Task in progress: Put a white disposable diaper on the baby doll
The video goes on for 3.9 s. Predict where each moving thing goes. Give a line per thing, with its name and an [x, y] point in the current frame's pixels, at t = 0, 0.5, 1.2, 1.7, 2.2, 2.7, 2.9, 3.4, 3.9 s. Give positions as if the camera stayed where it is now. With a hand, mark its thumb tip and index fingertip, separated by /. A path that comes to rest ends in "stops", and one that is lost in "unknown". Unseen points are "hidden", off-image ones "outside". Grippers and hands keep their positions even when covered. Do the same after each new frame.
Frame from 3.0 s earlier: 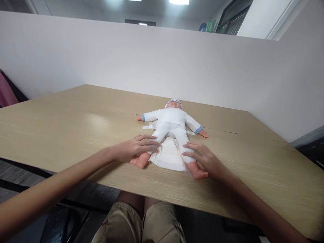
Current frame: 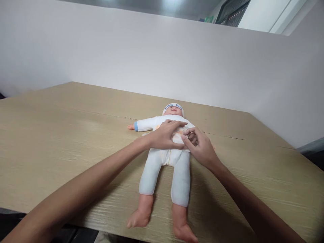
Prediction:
white disposable diaper: [171, 147] [169, 144] [165, 145] [167, 145] [170, 145] [171, 147] stops
left hand: [186, 146]/[188, 127] [147, 137]/[146, 137] [162, 126]/[153, 133] [161, 125]/[157, 128] [164, 178]/[162, 178] [168, 163]/[157, 165] [166, 163]/[160, 165] [163, 160]/[158, 156] [167, 160]/[162, 157]
right hand: [182, 135]/[184, 135] [178, 134]/[174, 131] [156, 133]/[158, 122] [166, 125]/[162, 118] [174, 173]/[172, 176] [171, 166]/[174, 167] [170, 171]/[172, 166] [176, 162]/[182, 157] [175, 162]/[177, 163]

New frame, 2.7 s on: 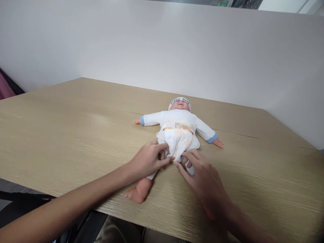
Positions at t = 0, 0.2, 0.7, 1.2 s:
left hand: [174, 158]/[163, 159] [173, 157]/[167, 159] [170, 154]/[165, 150] [174, 154]/[169, 151]
right hand: [178, 160]/[181, 162] [177, 166]/[179, 161] [183, 157]/[189, 152] [182, 156]/[184, 158]

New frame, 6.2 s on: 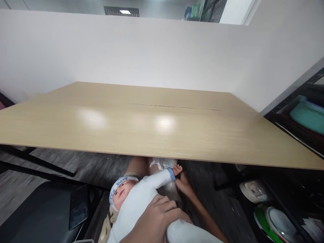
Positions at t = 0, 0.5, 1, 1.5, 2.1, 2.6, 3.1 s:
baby doll in white outfit: [144, 209] [145, 209] [143, 209] [143, 210] [158, 200] [164, 144] [162, 116]
left hand: outside/[194, 224] outside/[188, 223] [187, 236]/[191, 223] [166, 215]/[173, 205] [131, 190]/[132, 164] [145, 139]/[139, 134] [147, 117]/[140, 117]

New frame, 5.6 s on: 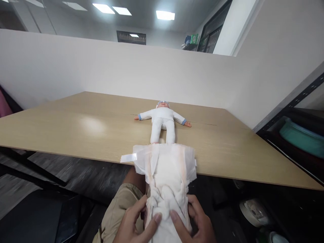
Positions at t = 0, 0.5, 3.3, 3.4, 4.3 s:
white disposable diaper: [166, 186] [160, 184] [158, 131] stops
left hand: [156, 208]/[153, 198] [158, 201]/[160, 199] [165, 128]/[171, 121] [158, 131]/[162, 125] [143, 138]/[153, 139]
right hand: [169, 204]/[172, 201] [164, 180]/[168, 164] unknown

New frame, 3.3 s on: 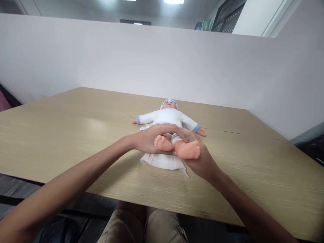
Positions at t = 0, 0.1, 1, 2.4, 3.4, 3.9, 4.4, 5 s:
white disposable diaper: [165, 161] [165, 161] [165, 161] [168, 132] [169, 137] [167, 137] [166, 133] [161, 136]
left hand: [176, 152]/[186, 141] [165, 155]/[171, 145] [142, 158]/[156, 159] [162, 118]/[159, 121] [184, 137]/[182, 127] [181, 136]/[183, 122] [148, 129]/[150, 126] [145, 123]/[141, 129]

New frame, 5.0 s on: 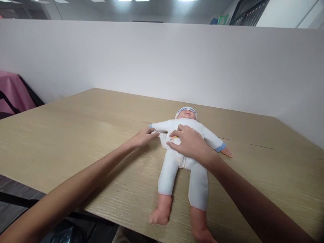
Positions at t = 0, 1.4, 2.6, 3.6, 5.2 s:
baby doll in white outfit: [185, 138] [185, 138] [185, 138] [185, 138] outside
white disposable diaper: [180, 150] [186, 149] [186, 151] [188, 152] outside
left hand: [160, 132]/[155, 138] [181, 177]/[179, 179] [178, 163]/[172, 155] [168, 154]/[167, 146] outside
right hand: [169, 141]/[171, 138] [190, 162]/[185, 163] [191, 166]/[197, 162] [213, 172]/[207, 165] outside

